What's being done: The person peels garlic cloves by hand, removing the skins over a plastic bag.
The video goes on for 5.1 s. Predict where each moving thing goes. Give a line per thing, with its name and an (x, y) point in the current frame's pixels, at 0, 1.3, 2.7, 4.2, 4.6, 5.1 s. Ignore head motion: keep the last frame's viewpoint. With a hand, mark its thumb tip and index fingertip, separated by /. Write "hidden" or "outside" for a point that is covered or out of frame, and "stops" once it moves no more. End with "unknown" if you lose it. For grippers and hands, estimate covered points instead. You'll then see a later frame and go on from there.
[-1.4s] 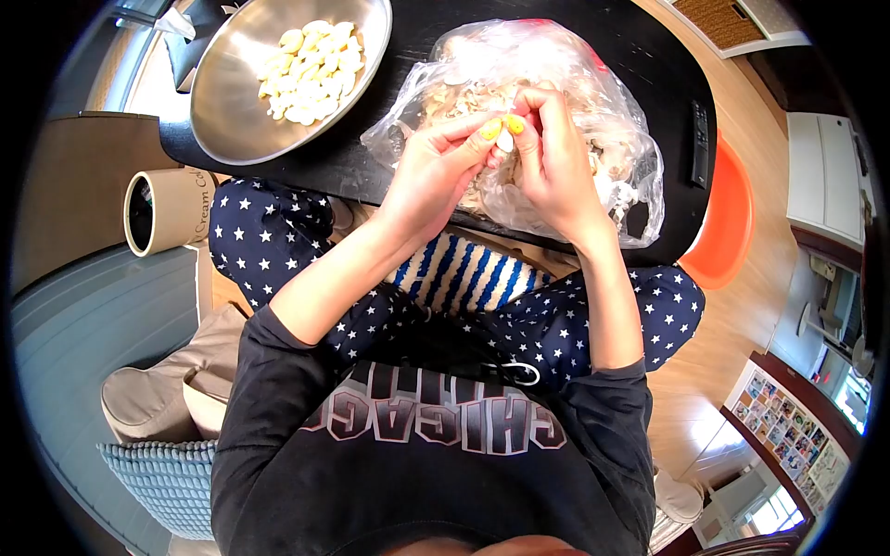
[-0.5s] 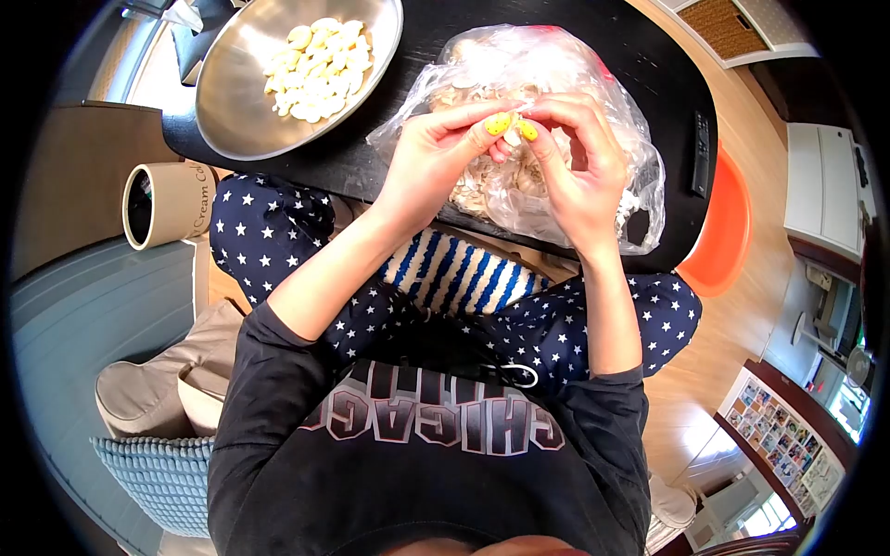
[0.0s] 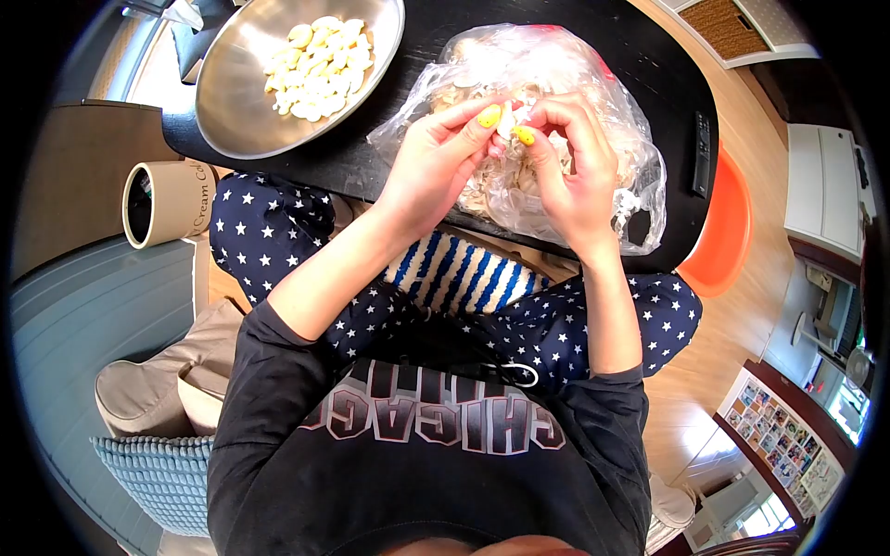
white garlic clove: (506, 122) (510, 121) (478, 97) (514, 134) (492, 105) (512, 129)
left hand: (491, 121)/(512, 100) (490, 120)/(508, 104) (460, 99)/(486, 91) (495, 132)/(512, 129) (468, 108)/(490, 102) (492, 123)/(514, 120)
right hand: (526, 133)/(533, 119) (530, 124)/(533, 109) (493, 161)/(489, 141) (534, 145)/(539, 130) (534, 135)/(536, 120) (534, 140)/(530, 116)

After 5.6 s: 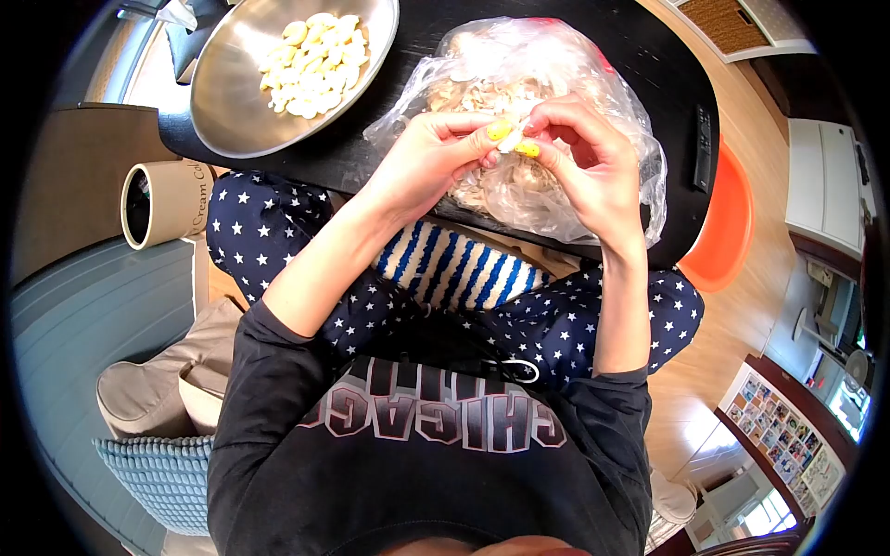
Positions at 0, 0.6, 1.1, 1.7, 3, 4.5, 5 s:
white garlic clove: (510, 139) (514, 149) (509, 132) (510, 130) (498, 111) (505, 120) (508, 116)
left hand: (497, 131)/(514, 124) (505, 140)/(521, 133) (495, 126)/(513, 116) (495, 123)/(512, 117) (477, 111)/(504, 109) (483, 116)/(502, 116) (493, 129)/(495, 105)
right hand: (530, 149)/(527, 125) (535, 162)/(536, 136) (531, 147)/(531, 124) (533, 142)/(533, 120) (530, 119)/(522, 100) (519, 119)/(507, 106) (516, 126)/(512, 103)

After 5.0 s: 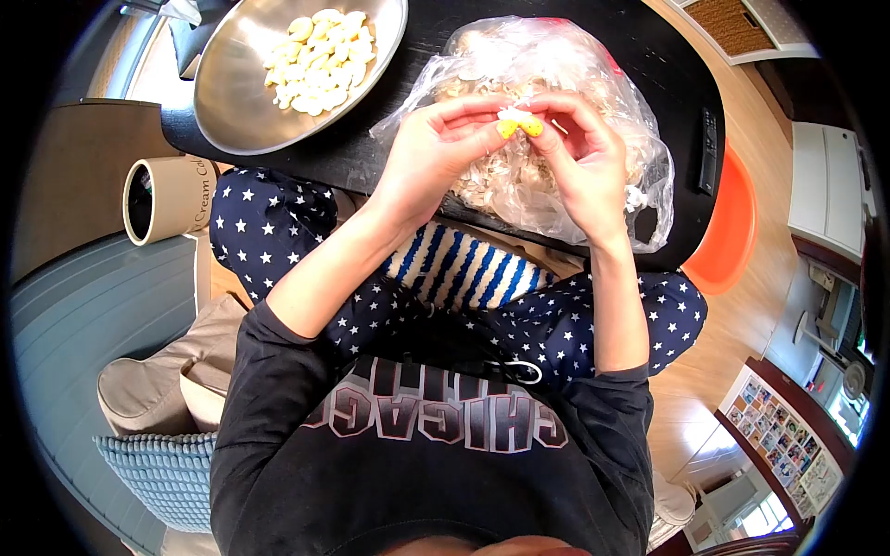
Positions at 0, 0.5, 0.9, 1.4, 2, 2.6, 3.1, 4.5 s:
left hand: (503, 130)/(504, 105) (503, 131)/(508, 103) (506, 134)/(512, 103) (510, 130)/(512, 99) (494, 138)/(499, 114) (498, 140)/(499, 123) (511, 134)/(511, 114) (515, 137)/(513, 116)

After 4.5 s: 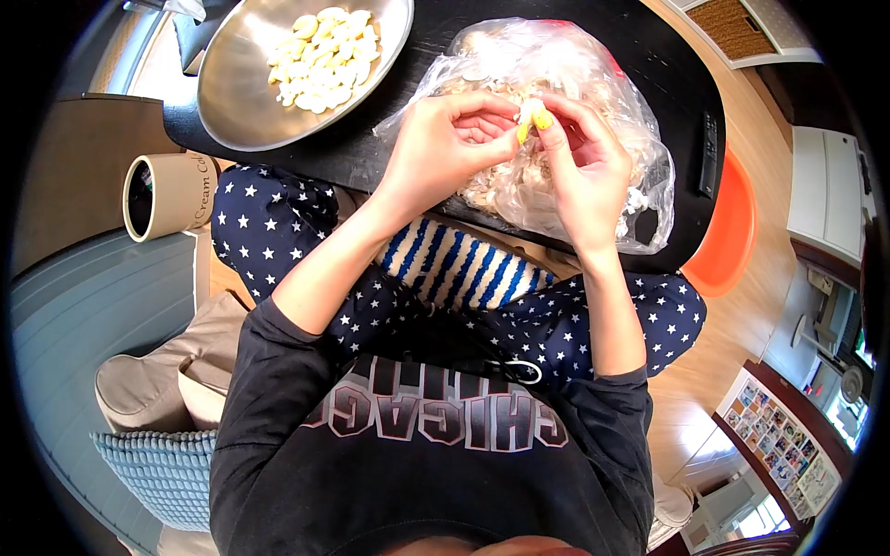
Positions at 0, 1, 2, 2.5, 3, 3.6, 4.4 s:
left hand: (519, 138)/(517, 116) (517, 135)/(512, 123) (521, 134)/(520, 119) (510, 139)/(508, 131) (519, 140)/(520, 129) (495, 121)/(498, 101) (510, 123)/(510, 102)
right hand: (540, 123)/(541, 101) (534, 128)/(535, 106) (543, 122)/(543, 103) (539, 131)/(536, 109) (555, 125)/(536, 104) (539, 125)/(520, 105) (529, 128)/(525, 99)

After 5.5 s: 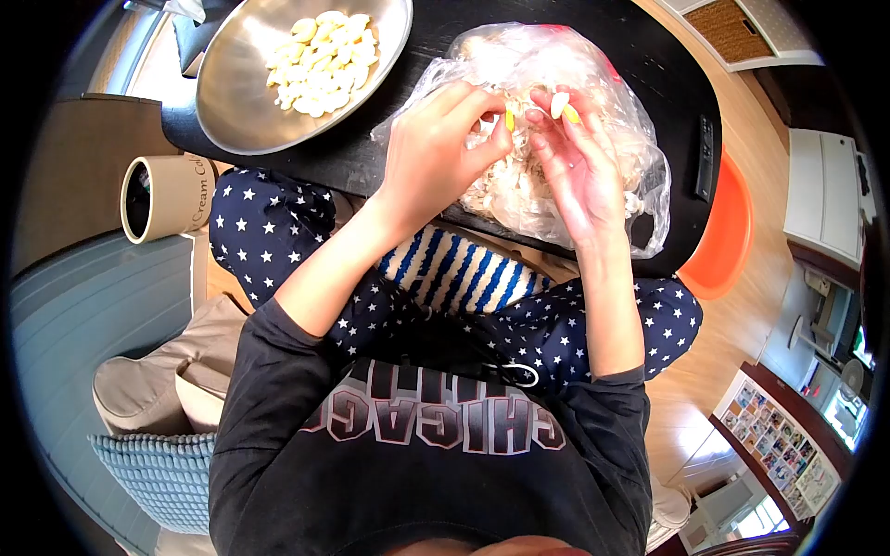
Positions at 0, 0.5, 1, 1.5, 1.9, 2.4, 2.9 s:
white garlic clove: (559, 104) (535, 109) (522, 121) (522, 124) (529, 117) (531, 115) (540, 114)
left hand: (499, 126)/(497, 112) (519, 127)/(525, 109) (503, 127)/(516, 127) (500, 126)/(514, 116) (507, 127)/(514, 112) (509, 137)/(511, 112) (504, 136)/(507, 121)
right hand: (573, 113)/(562, 89) (538, 125)/(537, 93) (525, 135)/(520, 107) (526, 138)/(517, 112) (529, 134)/(529, 108) (535, 132)/(532, 106) (544, 129)/(541, 97)

